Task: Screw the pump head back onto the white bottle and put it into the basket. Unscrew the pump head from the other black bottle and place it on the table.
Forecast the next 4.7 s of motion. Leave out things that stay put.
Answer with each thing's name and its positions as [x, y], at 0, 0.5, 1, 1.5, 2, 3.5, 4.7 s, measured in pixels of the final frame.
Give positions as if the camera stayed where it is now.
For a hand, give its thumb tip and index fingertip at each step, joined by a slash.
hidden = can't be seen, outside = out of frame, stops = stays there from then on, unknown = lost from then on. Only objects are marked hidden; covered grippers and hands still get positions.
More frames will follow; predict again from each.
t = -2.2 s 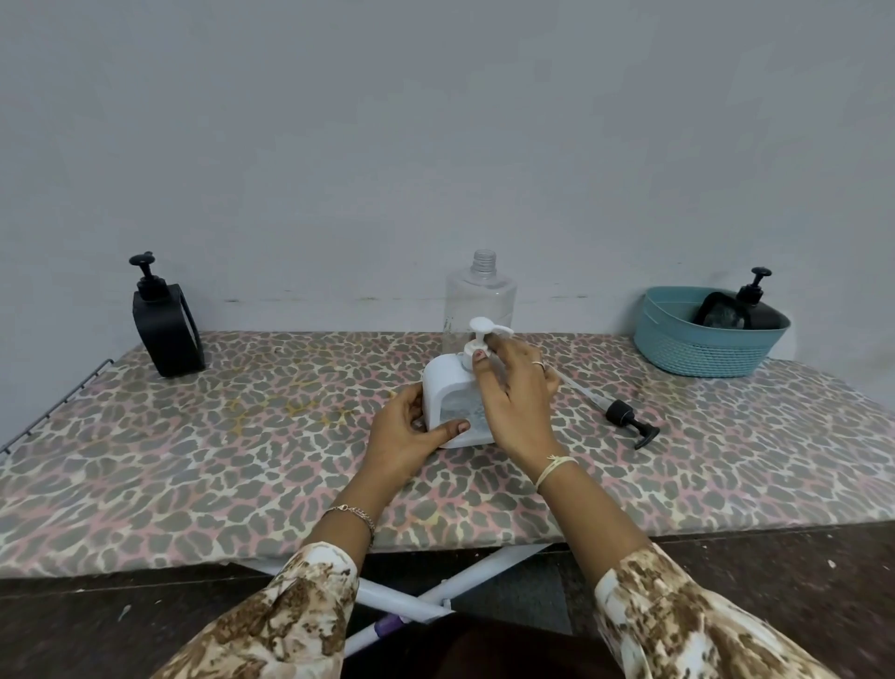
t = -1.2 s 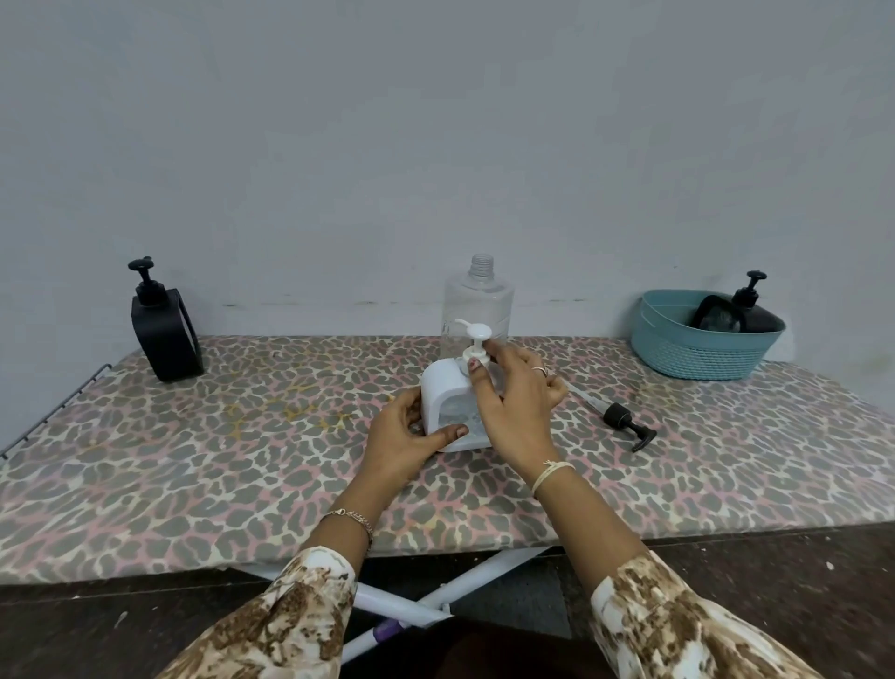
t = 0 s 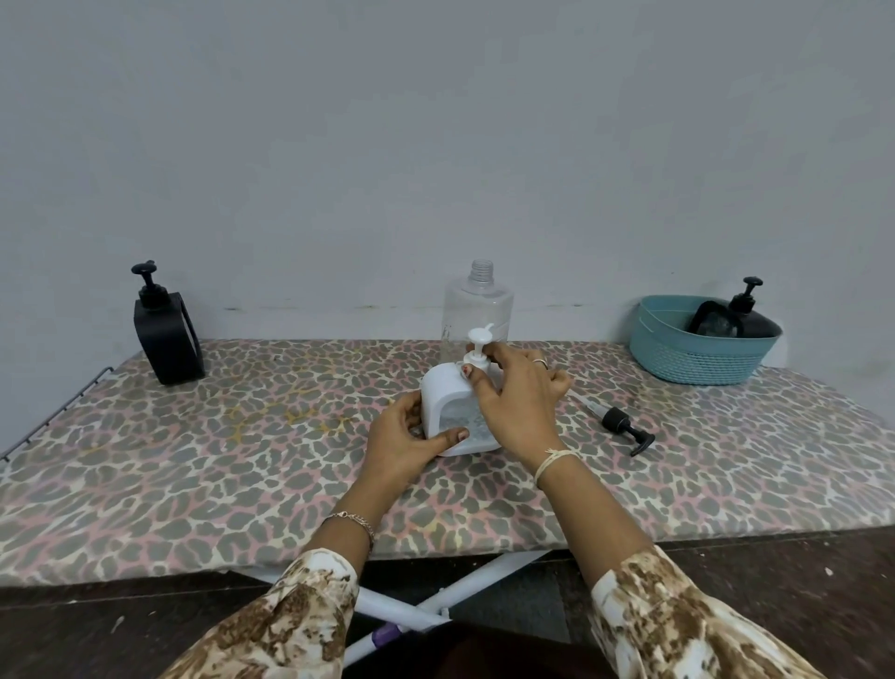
white square dispenser bottle: [460, 407] [463, 410] [498, 421] [639, 336] [715, 288] [694, 326] [694, 326]
white pump head: [478, 346] [480, 347] [506, 357] [654, 269] [737, 234] [713, 292] [713, 292]
left hand: [467, 433]/[435, 397] [467, 434]/[436, 399] [485, 447]/[465, 407] [593, 360]/[574, 340] [663, 330]/[650, 308] [668, 356]/[661, 312] [352, 428]/[336, 396]
right hand: [474, 355]/[477, 341] [470, 360]/[479, 345] [505, 406]/[500, 366] [640, 313]/[652, 290] [712, 257]/[741, 249] [705, 320]/[726, 314] [375, 440]/[378, 420]

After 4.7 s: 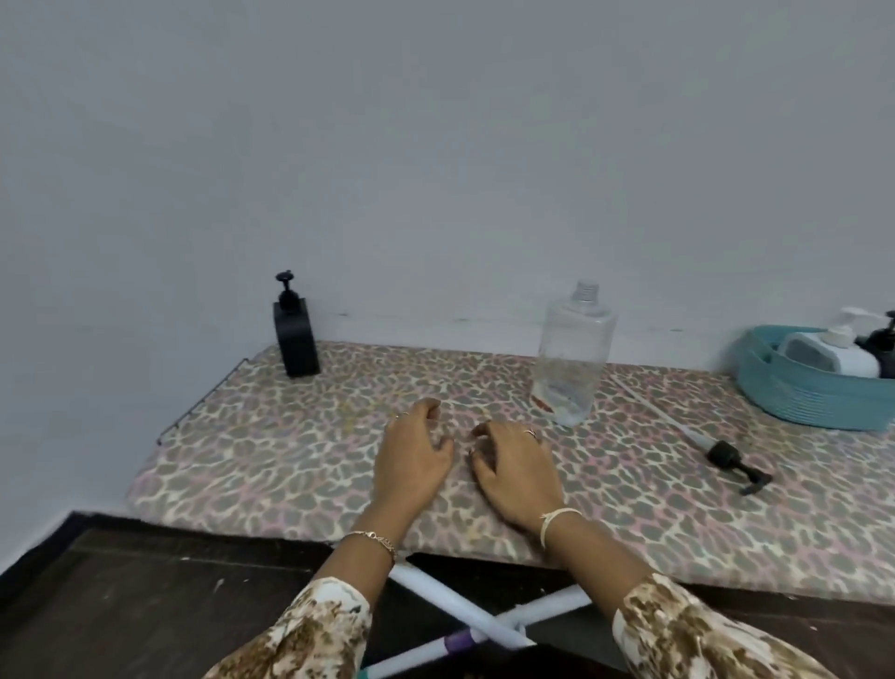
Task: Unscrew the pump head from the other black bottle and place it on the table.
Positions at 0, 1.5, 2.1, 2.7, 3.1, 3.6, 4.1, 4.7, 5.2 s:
black square dispenser bottle: [295, 337] [359, 353] [485, 398] [485, 405] [483, 404] [486, 403] stops
black pump head: [287, 291] [345, 299] [486, 343] [499, 347] [494, 345] [494, 346] [496, 345] [494, 344] [518, 317]
left hand: [452, 432]/[438, 400] [370, 360]/[347, 342] [497, 419]/[474, 386] [512, 423]/[477, 380] [506, 423]/[475, 383] stops
right hand: [474, 446]/[475, 427] [424, 421]/[439, 394] [507, 392]/[518, 359] [477, 350]/[502, 347] [481, 349]/[493, 340] [481, 364]/[491, 352] [479, 367]/[489, 348] [477, 363]/[488, 345] [501, 330]/[509, 321]

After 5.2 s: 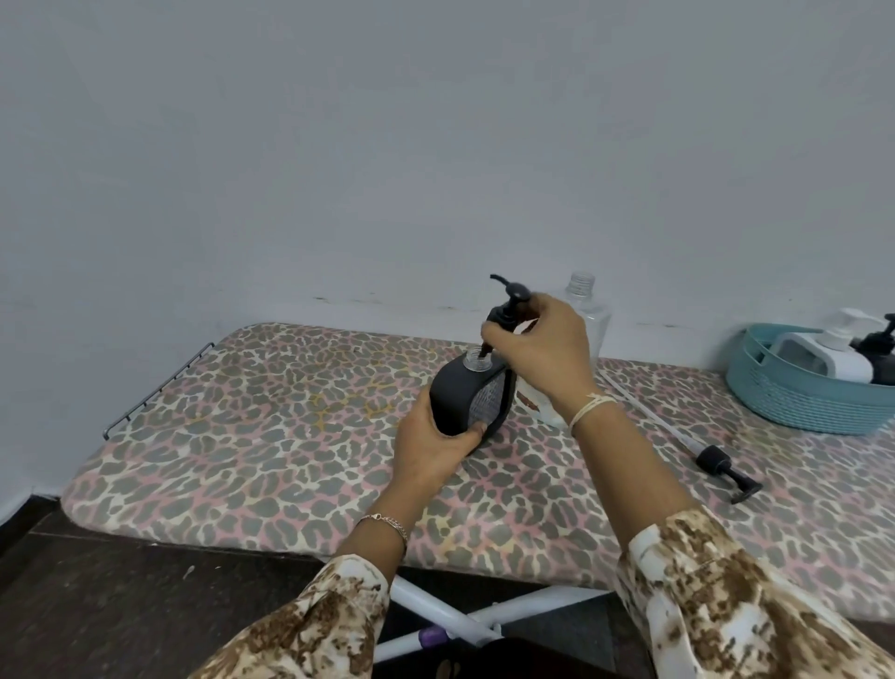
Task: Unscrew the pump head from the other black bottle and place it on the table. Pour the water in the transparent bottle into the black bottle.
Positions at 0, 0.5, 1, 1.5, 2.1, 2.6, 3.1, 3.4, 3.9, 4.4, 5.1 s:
black square dispenser bottle: [473, 399] [473, 399] [473, 399] [465, 392] [460, 388] stops
black pump head: [506, 312] [680, 373] [664, 440] [668, 453] [668, 453] hidden hidden hidden hidden hidden hidden
large transparent bottle: [583, 326] [583, 326] [583, 326] [583, 326] [560, 346] [562, 338] [571, 353] [570, 351] [572, 338] [572, 331] [570, 329]
right hand: [487, 325]/[496, 315] [656, 369]/[684, 356] [642, 444]/[657, 430] [570, 376]/[628, 344] [530, 353]/[561, 329] [558, 358]/[557, 302] [575, 379]/[549, 318] [574, 383]/[547, 320] [582, 358]/[546, 311] [577, 344]/[545, 306] [579, 348]/[544, 305]

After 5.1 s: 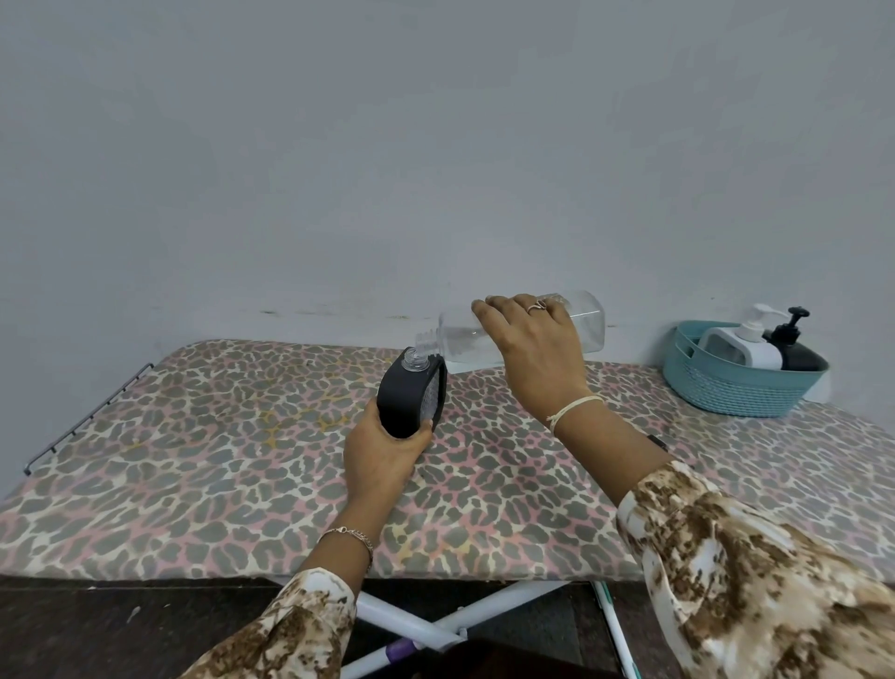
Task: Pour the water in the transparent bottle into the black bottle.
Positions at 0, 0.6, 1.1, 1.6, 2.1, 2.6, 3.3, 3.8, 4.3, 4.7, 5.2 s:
large transparent bottle: [513, 333] [514, 333] [515, 334] [516, 333] [515, 332] [515, 329] [516, 323] [517, 322] [514, 319] [512, 316] [511, 311]
left hand: [431, 423]/[402, 401] [431, 435]/[402, 410] [427, 440]/[403, 410] [432, 441]/[402, 410] [421, 445]/[400, 414] [423, 442]/[401, 407] [423, 442]/[407, 410] [426, 444]/[400, 401] [419, 443]/[389, 397] stops
right hand: [524, 350]/[490, 311] [524, 350]/[490, 313] [526, 351]/[492, 314] [526, 351]/[493, 313] [524, 351]/[493, 314] [526, 351]/[491, 312] [526, 345]/[490, 309] [525, 341]/[490, 309] [521, 337]/[486, 309] [519, 333]/[484, 308] [515, 328]/[482, 303]

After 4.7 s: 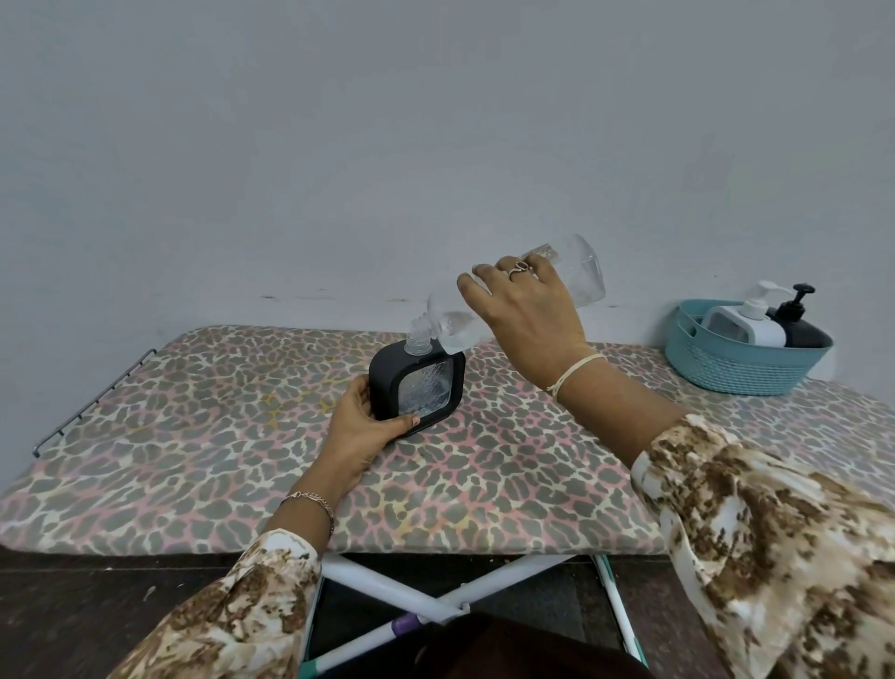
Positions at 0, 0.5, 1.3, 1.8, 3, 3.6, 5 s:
large transparent bottle: [509, 294] [506, 289] [501, 280] [495, 270] [464, 253] [448, 241] [520, 339]
right hand: [517, 311]/[482, 287] [513, 307]/[480, 282] [504, 291]/[473, 278] [498, 286]/[465, 272] [465, 250]/[449, 257] [448, 241]/[437, 255] [497, 343]/[532, 322]

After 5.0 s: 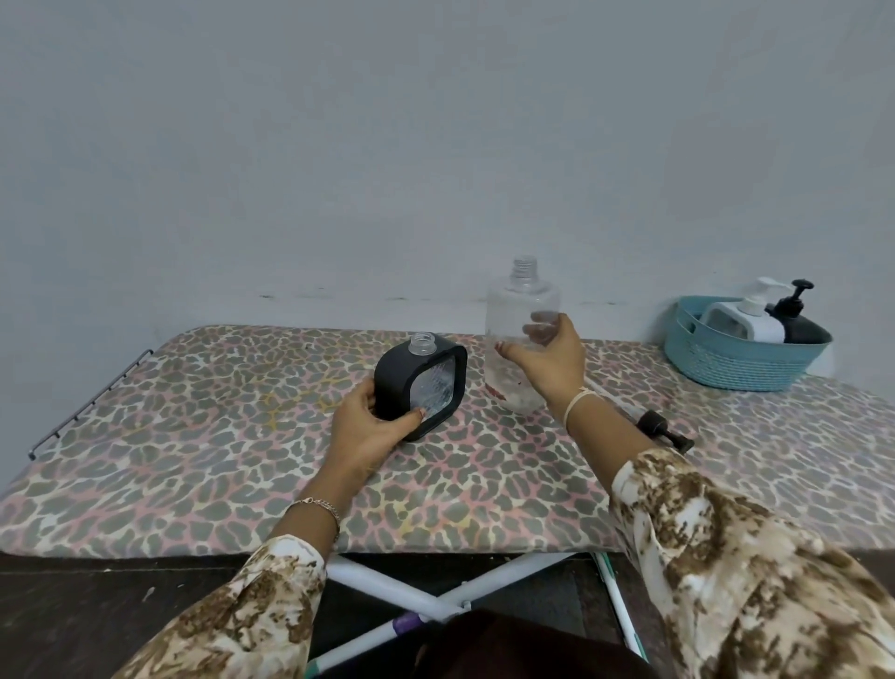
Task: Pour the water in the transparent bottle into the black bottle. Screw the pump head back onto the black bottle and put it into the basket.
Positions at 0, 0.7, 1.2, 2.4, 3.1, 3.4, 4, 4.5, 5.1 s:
black square dispenser bottle: [421, 386] [428, 391] [454, 397] [454, 399] [460, 406] stops
black pump head: [595, 414] [595, 414] [600, 416] [647, 359] [485, 303] [472, 318] [465, 341] stops
large transparent bottle: [522, 337] [540, 331] stops
left hand: [422, 413]/[399, 380] [434, 422]/[412, 394] [468, 426]/[437, 405] [467, 429]/[439, 404] [456, 443]/[436, 401] [453, 446]/[425, 388] [458, 434]/[430, 385] stops
right hand: [497, 342]/[532, 319] [496, 373]/[544, 332] [576, 423]/[623, 387] [645, 352]/[656, 351] [485, 291]/[484, 290] [475, 310]/[467, 300] [446, 349]/[462, 331] [451, 351]/[458, 327] [453, 354]/[471, 345]

